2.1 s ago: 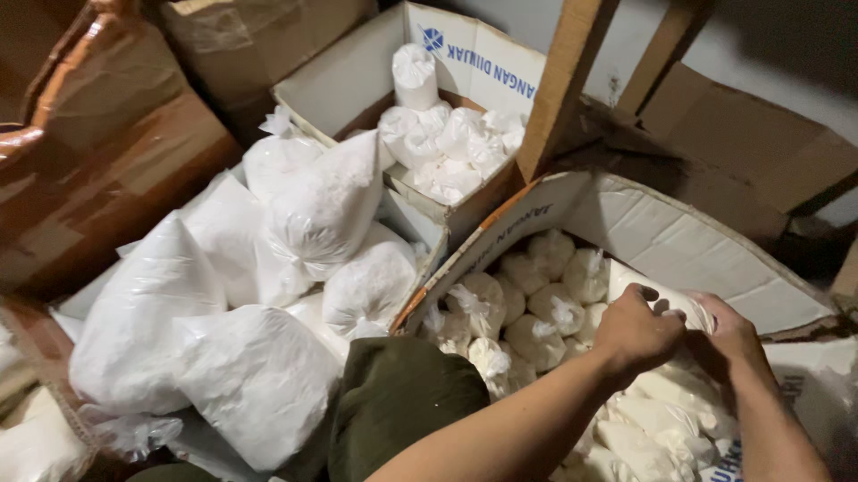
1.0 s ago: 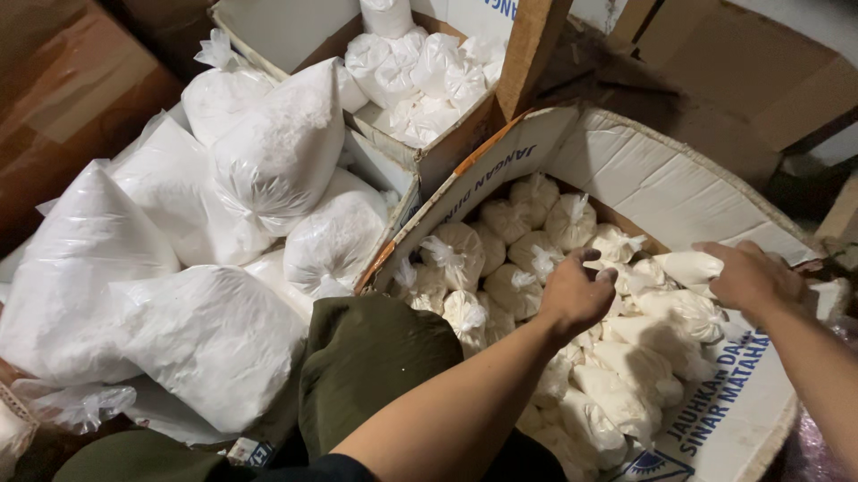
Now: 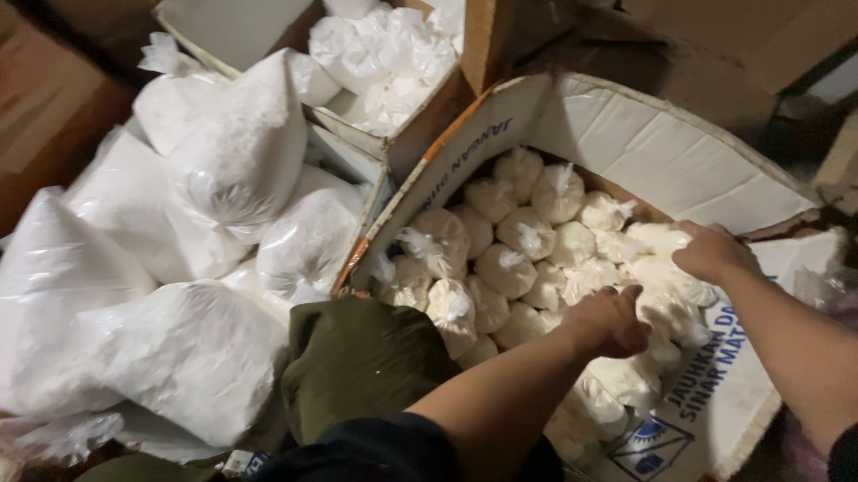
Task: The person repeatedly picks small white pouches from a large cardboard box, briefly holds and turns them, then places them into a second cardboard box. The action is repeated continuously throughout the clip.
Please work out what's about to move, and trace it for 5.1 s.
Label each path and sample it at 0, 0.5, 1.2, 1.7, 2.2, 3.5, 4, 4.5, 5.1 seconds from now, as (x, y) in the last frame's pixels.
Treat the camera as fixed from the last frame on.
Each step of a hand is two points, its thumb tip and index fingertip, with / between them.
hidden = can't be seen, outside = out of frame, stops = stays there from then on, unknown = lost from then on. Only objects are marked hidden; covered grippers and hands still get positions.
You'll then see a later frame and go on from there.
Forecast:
left hand: (645, 329)/(634, 289) (670, 366)/(695, 326) (663, 370)/(663, 338) (668, 350)/(664, 291) (569, 361)/(567, 265) outside outside outside outside
right hand: (682, 257)/(676, 223) (683, 257)/(678, 221) (679, 256)/(674, 223) (669, 274)/(679, 242) (639, 294)/(639, 255) (306, 331)/(303, 298) (109, 461)/(104, 426) outside outside

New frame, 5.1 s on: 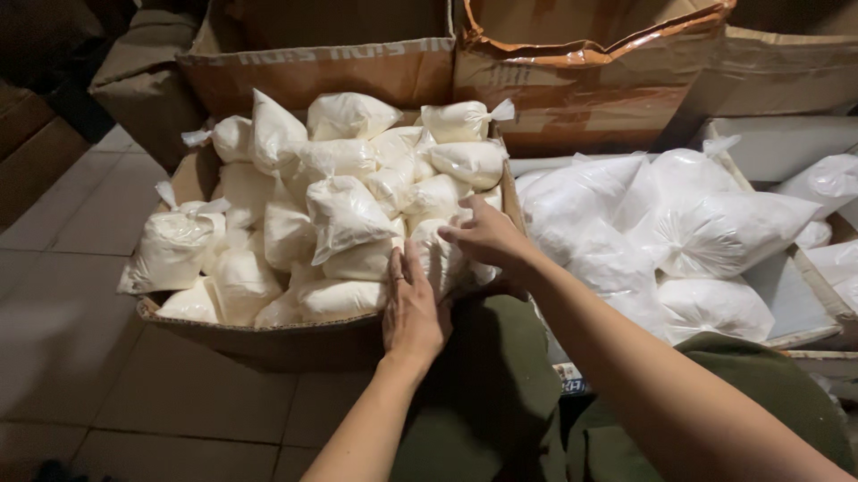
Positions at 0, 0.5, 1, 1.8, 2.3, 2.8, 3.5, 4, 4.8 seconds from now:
small cream powder pouch: (436, 254) (435, 253) (460, 239) (570, 283) (602, 292) (646, 313) (740, 344) outside outside
left hand: (445, 302)/(404, 238) (422, 301)/(405, 240) (444, 253)/(429, 223) (622, 286)/(592, 292) (645, 284)/(624, 282) (662, 263)/(670, 283) (768, 258)/(777, 323) outside outside
right hand: (443, 232)/(465, 203) (440, 265)/(461, 206) (495, 240)/(527, 168) (647, 246)/(626, 247) (752, 247)/(662, 247) (780, 294)/(705, 284) outside/(848, 306) outside outside

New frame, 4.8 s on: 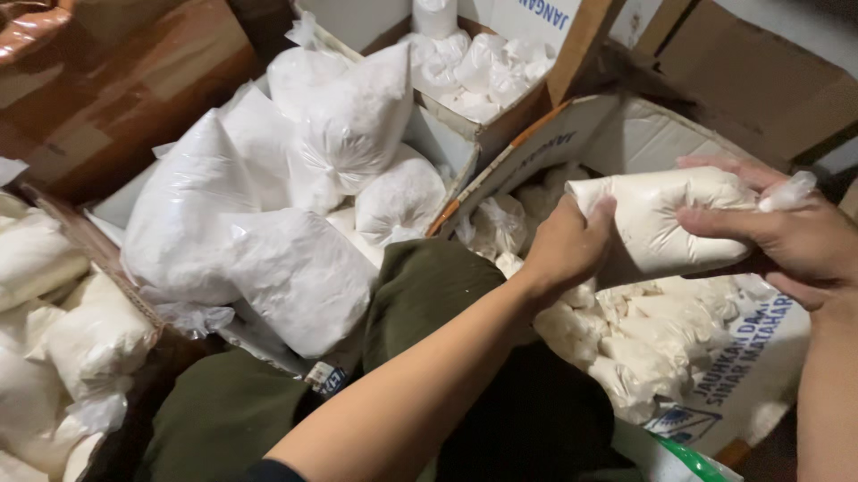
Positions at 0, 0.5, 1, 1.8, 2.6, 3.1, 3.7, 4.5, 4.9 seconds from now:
small cream powder pouch: (660, 224) (641, 284) (582, 350) hidden hidden hidden hidden hidden hidden
left hand: (609, 198)/(586, 207) (620, 282)/(597, 273) (611, 296)/(594, 276) (619, 373)/(610, 359) (582, 389)/(574, 376) (586, 386)/(579, 374) (596, 389)/(588, 376) (602, 227)/(581, 194) (431, 223)/(421, 185)
right hand: (680, 217)/(677, 172) (649, 295)/(633, 259) (589, 376)/(565, 344) (591, 356)/(582, 360) (582, 339)/(574, 353) (602, 365)/(587, 362) (598, 354)/(589, 347) (622, 286)/(618, 287) (593, 225)/(606, 253)

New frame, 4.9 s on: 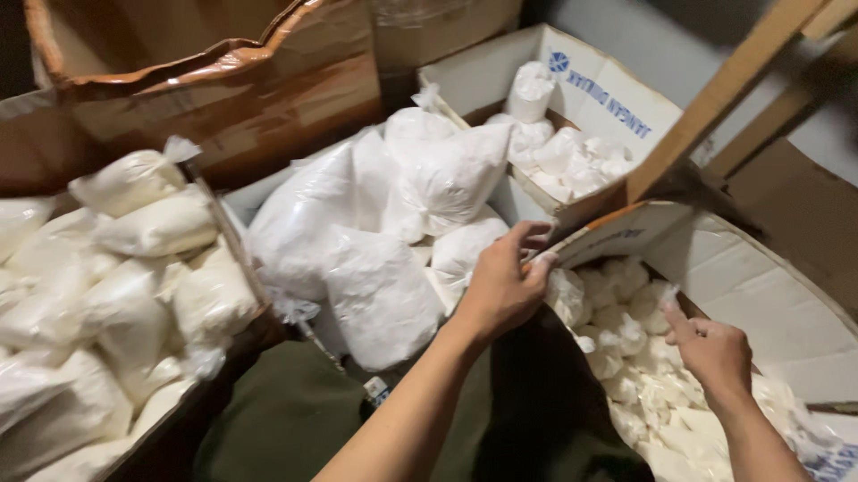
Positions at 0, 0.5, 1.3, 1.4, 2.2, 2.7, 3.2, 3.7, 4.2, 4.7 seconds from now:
small cream powder pouch: (214, 297) (214, 297) (238, 297) (242, 296) (223, 288) (277, 328) (301, 327) (336, 300) (386, 302) (445, 301)
left hand: (549, 257)/(546, 227) (364, 288)/(363, 261) (190, 313)/(172, 342) (186, 302)/(177, 339) (157, 336)/(172, 321) (125, 419)/(149, 366) (159, 355)/(151, 287) (266, 412)/(274, 320) (339, 387)/(352, 345) (425, 335)/(425, 351)
right hand: (666, 310)/(673, 340) (580, 270)/(582, 259) (205, 331)/(210, 304) (204, 330)/(207, 307) (228, 338)/(223, 330) (252, 304)/(190, 352) (206, 410)/(202, 376) (283, 344)/(279, 315) (366, 297)/(338, 294) (468, 276)/(436, 274)

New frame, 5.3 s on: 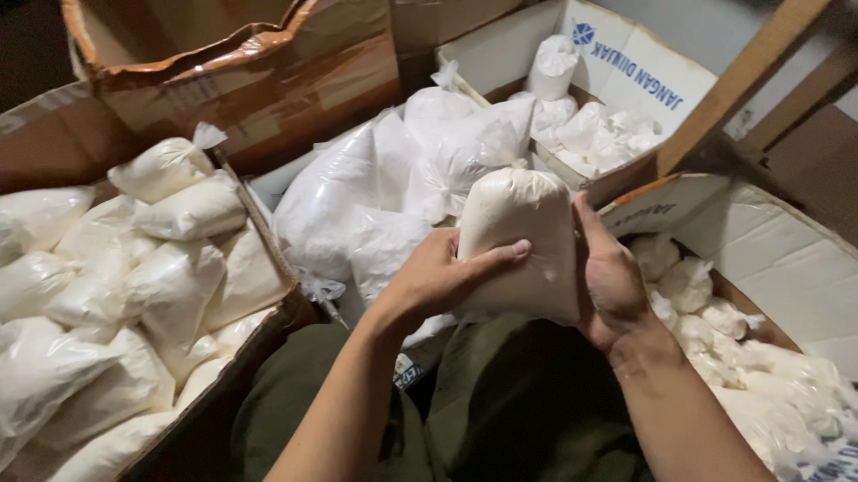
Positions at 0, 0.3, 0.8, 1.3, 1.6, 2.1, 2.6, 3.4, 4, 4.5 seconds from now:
small cream powder pouch: (519, 245) (593, 238) (749, 211) outside (836, 290) (746, 358) (678, 412) hidden hidden hidden
left hand: (522, 249)/(512, 256) (594, 264)/(577, 251) (718, 255)/(697, 223) (850, 217)/(832, 206) (790, 314)/(767, 287) (754, 385)/(722, 354) (681, 428)/(663, 402) (642, 442)/(632, 426) (636, 435)/(629, 427) (670, 389)/(668, 383)
right hand: (583, 198)/(529, 200) (613, 223)/(614, 167) (761, 202)/(778, 168) outside (839, 296)/(840, 257) (737, 366)/(726, 346) (674, 422)/(669, 395) (637, 419)/(643, 411) (646, 432)/(642, 431) (681, 386)/(669, 382)

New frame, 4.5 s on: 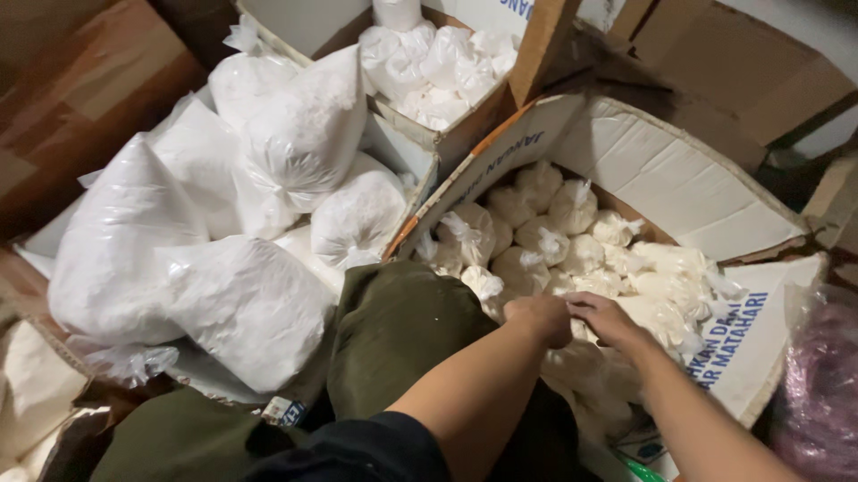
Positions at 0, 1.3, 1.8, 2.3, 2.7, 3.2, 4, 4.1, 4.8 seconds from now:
left hand: (556, 331)/(556, 320) (236, 329)/(249, 298) outside outside outside outside outside outside outside
right hand: (575, 311)/(567, 307) (391, 231)/(386, 205) (101, 400)/(104, 365) outside outside outside outside outside outside

